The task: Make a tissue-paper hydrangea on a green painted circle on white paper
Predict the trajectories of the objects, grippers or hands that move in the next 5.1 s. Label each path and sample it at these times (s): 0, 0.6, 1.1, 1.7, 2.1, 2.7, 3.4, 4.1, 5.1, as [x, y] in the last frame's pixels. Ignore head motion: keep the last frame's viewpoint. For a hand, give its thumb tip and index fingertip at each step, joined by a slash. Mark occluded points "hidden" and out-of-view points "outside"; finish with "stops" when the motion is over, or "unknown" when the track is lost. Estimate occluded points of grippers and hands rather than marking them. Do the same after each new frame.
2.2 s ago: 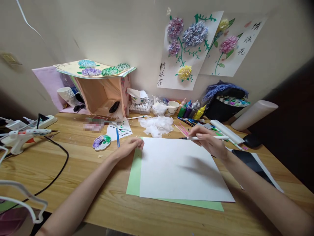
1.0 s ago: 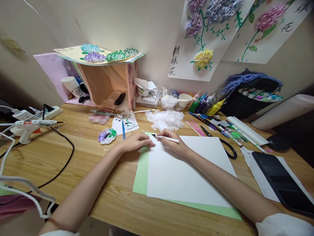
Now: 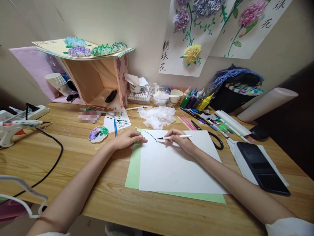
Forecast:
white brush pen: [175, 137] [178, 149] [176, 146] [173, 152] [174, 152] [157, 130] [158, 131] [157, 131] [160, 131]
left hand: [144, 137]/[143, 145] [144, 134]/[142, 142] [152, 143]/[150, 142] [157, 150]/[155, 151] [157, 151]/[153, 154] [152, 146]/[154, 144] stops
right hand: [170, 137]/[167, 138] [171, 150]/[167, 147] [173, 146]/[168, 143] [172, 153]/[164, 151] [175, 151]/[168, 151] [151, 130]/[151, 131] [152, 132]/[153, 132] stops

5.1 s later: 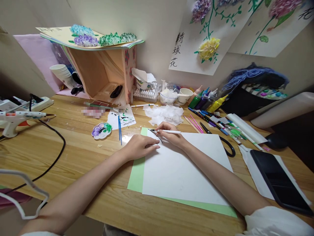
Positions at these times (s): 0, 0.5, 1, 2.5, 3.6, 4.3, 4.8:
white brush pen: [167, 131] [168, 132] [171, 131] [177, 132] [166, 132] [172, 130] [176, 130]
right hand: [158, 132]/[157, 131] [159, 133]/[159, 133] [162, 130]/[163, 133] [168, 135]/[171, 138] [159, 132]/[159, 132] [164, 131]/[166, 133] [168, 132]/[170, 135]

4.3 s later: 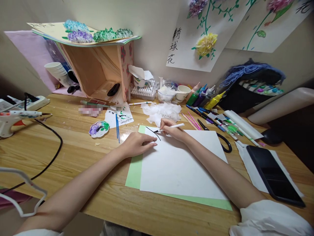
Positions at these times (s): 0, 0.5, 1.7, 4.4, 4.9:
white brush pen: [170, 128] [173, 128] [169, 128] [146, 111] [146, 111]
small clear plastic bag: [232, 130] [232, 130] [232, 130] hidden [240, 122]
green clay lump: [232, 130] [232, 130] [232, 130] hidden [240, 122]
left hand: [156, 145]/[158, 141] [156, 144]/[158, 141] [153, 136]/[151, 137] [161, 129]/[157, 134] [196, 131]/[191, 136]
right hand: [161, 128]/[164, 130] [165, 129]/[167, 132] [164, 131]/[162, 130] outside/[300, 126] [241, 125]/[232, 121]

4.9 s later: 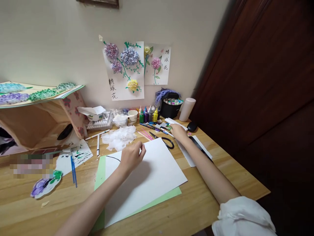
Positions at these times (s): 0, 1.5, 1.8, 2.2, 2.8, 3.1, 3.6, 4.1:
small clear plastic bag: [169, 128] [135, 132] [134, 131] [134, 131] [139, 133] [138, 138] [137, 141] [137, 142]
green clay lump: [169, 128] [137, 133] [135, 133] [135, 133] [141, 136] [140, 139] [138, 144] [138, 144]
left hand: [141, 146]/[140, 151] [137, 134]/[134, 135] [133, 132]/[131, 133] [133, 132]/[131, 131] [141, 135]/[138, 125] [142, 138]/[140, 135] [142, 141]/[139, 140] [142, 142]/[140, 140]
right hand: [171, 129]/[167, 128] [144, 128]/[142, 128] [143, 129]/[141, 129] [143, 129]/[141, 128] [142, 132]/[140, 132] [139, 136]/[136, 134] [145, 134]/[145, 138] [145, 140]/[146, 140]

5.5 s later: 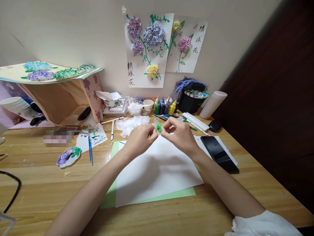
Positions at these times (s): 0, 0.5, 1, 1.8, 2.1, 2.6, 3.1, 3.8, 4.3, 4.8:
small clear plastic bag: [158, 127] [157, 127] [157, 121] [159, 111] [161, 115] hidden hidden [157, 123] stops
green clay lump: [159, 128] [165, 126] [158, 122] [171, 112] [187, 106] [172, 114] [157, 121] [152, 132] [170, 131] [155, 144]
green clay piece: hidden hidden hidden hidden hidden hidden hidden hidden [121, 141] [115, 145]
left hand: [155, 131]/[152, 139] [155, 131]/[150, 141] [151, 121]/[149, 124] [150, 105]/[154, 116] [159, 111]/[160, 120] [179, 112]/[174, 113] [150, 119]/[147, 119] [146, 130]/[148, 134] [118, 134]/[119, 142] [118, 141]/[121, 141]
right hand: [162, 128]/[164, 131] [158, 130]/[152, 125] [160, 127]/[158, 126] [174, 113]/[173, 111] [190, 106]/[188, 100] [174, 116]/[171, 114] [165, 122]/[164, 119] [150, 135]/[150, 135] [168, 119]/[172, 130] [147, 138]/[142, 140]

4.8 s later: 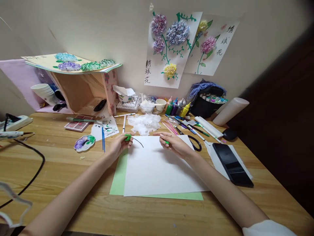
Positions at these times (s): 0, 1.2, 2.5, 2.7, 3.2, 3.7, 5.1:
green clay lump: [167, 142] [166, 143] [161, 146] [160, 145] [157, 141] [146, 145] hidden
green clay piece: [128, 138] [126, 136] [131, 147] [133, 144] [134, 151] hidden hidden
left hand: [131, 133]/[134, 135] [133, 135]/[127, 146] [137, 138]/[136, 142] [140, 143]/[141, 143] [141, 141]/[142, 150] [136, 150]/[133, 150] [136, 151]/[133, 150]
right hand: [160, 135]/[155, 136] [162, 138]/[155, 132] [157, 138]/[153, 140] [158, 138]/[155, 145] [157, 141]/[153, 140] [145, 148]/[143, 147] [146, 162]/[139, 148]

